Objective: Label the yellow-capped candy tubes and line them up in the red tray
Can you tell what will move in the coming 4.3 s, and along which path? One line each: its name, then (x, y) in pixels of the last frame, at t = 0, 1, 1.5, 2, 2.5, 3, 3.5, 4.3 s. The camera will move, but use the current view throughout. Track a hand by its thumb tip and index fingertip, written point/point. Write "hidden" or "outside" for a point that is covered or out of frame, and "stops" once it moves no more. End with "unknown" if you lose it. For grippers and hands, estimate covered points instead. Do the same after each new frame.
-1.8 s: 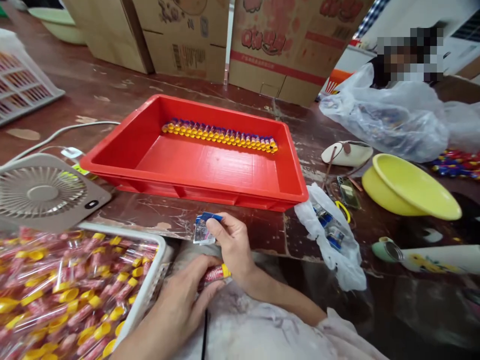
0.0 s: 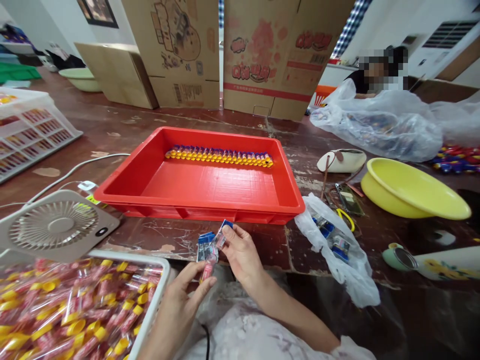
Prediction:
yellow-capped candy tube: (210, 264) (203, 259) (203, 255) (201, 250) (200, 247) (198, 246) (199, 245) (182, 215)
blue and clear label sleeve: (223, 233) (212, 236) (209, 241) (205, 242) (203, 241) (202, 240) (203, 240) (185, 210)
left hand: (215, 276)/(215, 268) (208, 268)/(195, 262) (203, 275)/(200, 252) (196, 260)/(194, 252) (194, 257)/(190, 254) (192, 256)/(190, 252) (194, 255)/(193, 250) (173, 221)/(173, 224)
right hand: (223, 228)/(227, 231) (204, 251)/(202, 243) (201, 256)/(199, 244) (197, 256)/(196, 248) (192, 258)/(194, 249) (197, 250)/(203, 234) (203, 242)/(210, 231) (211, 234)/(210, 219)

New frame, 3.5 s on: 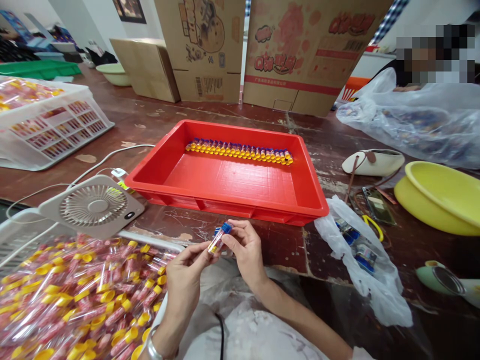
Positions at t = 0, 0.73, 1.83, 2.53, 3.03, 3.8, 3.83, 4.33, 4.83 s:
yellow-capped candy tube: (218, 238) (203, 206) hidden hidden hidden hidden hidden hidden hidden
blue and clear label sleeve: (222, 233) (206, 202) hidden hidden hidden hidden hidden hidden hidden
yellow-capped candy tube: hidden hidden hidden hidden hidden hidden hidden (166, 262) (216, 255)
blue and clear label sleeve: hidden hidden hidden (230, 237) (244, 227) (237, 235) stops
left hand: (213, 247)/(212, 242) (196, 212)/(194, 215) unknown
right hand: (223, 236)/(229, 225) (231, 228)/(228, 213) (236, 218)/(233, 227) (229, 235)/(233, 245) (243, 227)/(248, 234) (235, 231)/(238, 236) (235, 230)/(238, 235) (240, 225)/(240, 230) (239, 227)/(238, 232)

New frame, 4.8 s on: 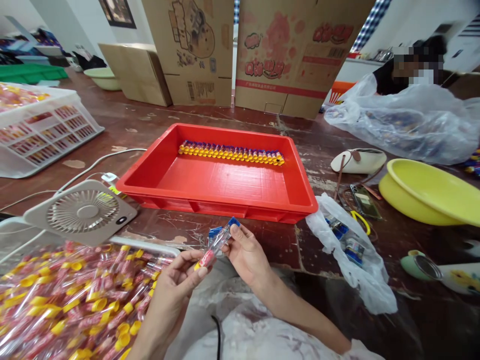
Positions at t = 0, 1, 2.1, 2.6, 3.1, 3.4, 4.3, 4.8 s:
yellow-capped candy tube: (210, 255) (208, 246) (177, 143) (182, 140) hidden hidden hidden hidden
blue and clear label sleeve: (229, 230) (212, 239) (180, 140) (184, 138) hidden hidden hidden hidden
blue and clear label sleeve: hidden hidden hidden hidden hidden (223, 236) (236, 230) (235, 230)
left hand: (208, 267)/(203, 254) (203, 256)/(201, 249) (178, 140)/(173, 146) (186, 139)/(180, 135) (181, 154)/(179, 153) (214, 258)/(222, 249) (132, 276)/(145, 275) (132, 259)/(138, 250)
right hand: (231, 226)/(231, 231) (210, 248)/(206, 244) unknown

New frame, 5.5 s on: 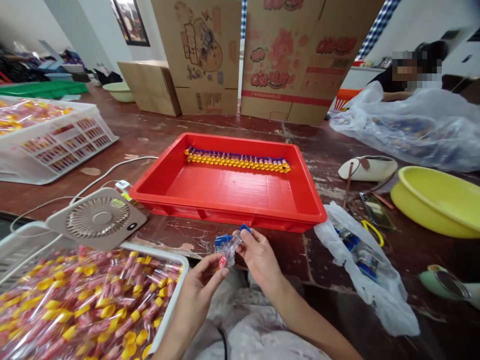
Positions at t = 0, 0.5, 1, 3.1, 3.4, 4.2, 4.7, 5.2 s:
yellow-capped candy tube: (227, 256) (224, 255) (221, 252) (194, 148) hidden hidden hidden hidden
blue and clear label sleeve: (241, 236) (230, 242) (227, 244) (196, 145) hidden hidden hidden hidden
blue and clear label sleeve: hidden hidden hidden hidden hidden (234, 242) (244, 238) (240, 240)
left hand: (229, 269)/(227, 259) (227, 266)/(219, 256) (215, 259)/(215, 251) (195, 147)/(190, 144) (207, 238)/(209, 237) (219, 275)/(230, 261) (120, 266)/(122, 269) (145, 265)/(138, 266)
right hand: (241, 232)/(240, 235) (225, 250)/(220, 245) (223, 249)/(219, 246) (245, 226)/(237, 237) (235, 236)/(237, 245) (237, 241)/(243, 255) (243, 239)/(243, 241) (238, 240)/(244, 248)

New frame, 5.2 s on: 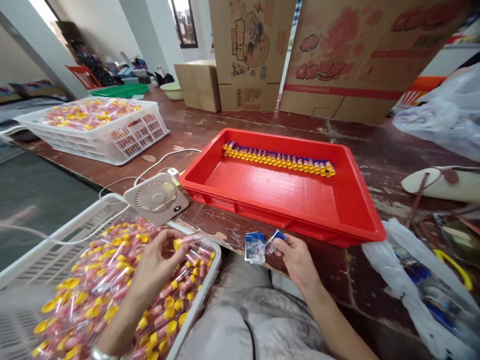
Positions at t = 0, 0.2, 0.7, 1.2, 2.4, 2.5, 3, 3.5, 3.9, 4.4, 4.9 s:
yellow-capped candy tube: (187, 240) (230, 256) (259, 256) (259, 252) (261, 245) (261, 246) (258, 202) (233, 143) (234, 142) hidden hidden
blue and clear label sleeve: (275, 240) (275, 238) (282, 239) (268, 241) (265, 240) (266, 240) (263, 198) (235, 140) (236, 140) hidden hidden
left hand: (190, 243)/(184, 243) (231, 263)/(226, 253) (260, 267)/(253, 257) (262, 265)/(253, 250) (256, 251)/(251, 247) (256, 251)/(251, 247) (256, 205)/(249, 208) (236, 140)/(231, 139) (241, 140)/(236, 139) (252, 246)/(254, 244) (252, 266)/(259, 252)
right hand: (274, 239)/(277, 249) (275, 236)/(275, 243) (281, 237)/(280, 241) (264, 250)/(257, 246) (259, 250)/(255, 245) (259, 249)/(255, 244) (280, 232)/(264, 221) unknown

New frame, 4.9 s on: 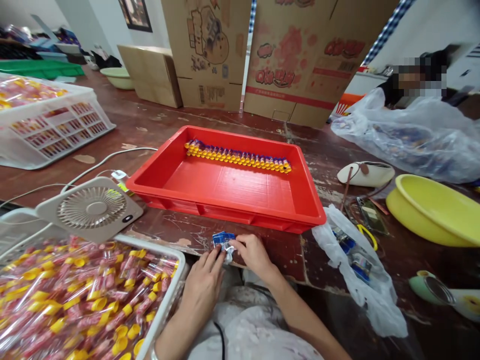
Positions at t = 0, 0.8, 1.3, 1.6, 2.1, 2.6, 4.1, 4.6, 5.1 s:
yellow-capped candy tube: hidden hidden (164, 271) (216, 266) (220, 261) (218, 258) (203, 167) (200, 144) hidden
blue and clear label sleeve: (229, 242) (240, 239) (234, 240) (235, 237) (230, 240) (229, 242) (207, 163) (202, 142) hidden
left hand: (219, 268)/(225, 253) (153, 273)/(168, 265) (166, 273)/(170, 263) (220, 273)/(222, 262) (225, 272)/(218, 261) (214, 269)/(215, 249) (203, 174)/(196, 175) (206, 142)/(201, 139) (203, 146)/(201, 144)
right hand: (229, 240)/(233, 253) (239, 238)/(238, 239) (232, 238)/(237, 246) (236, 234)/(237, 239) (226, 248)/(224, 248) (223, 251)/(218, 245) (234, 232)/(225, 226) unknown

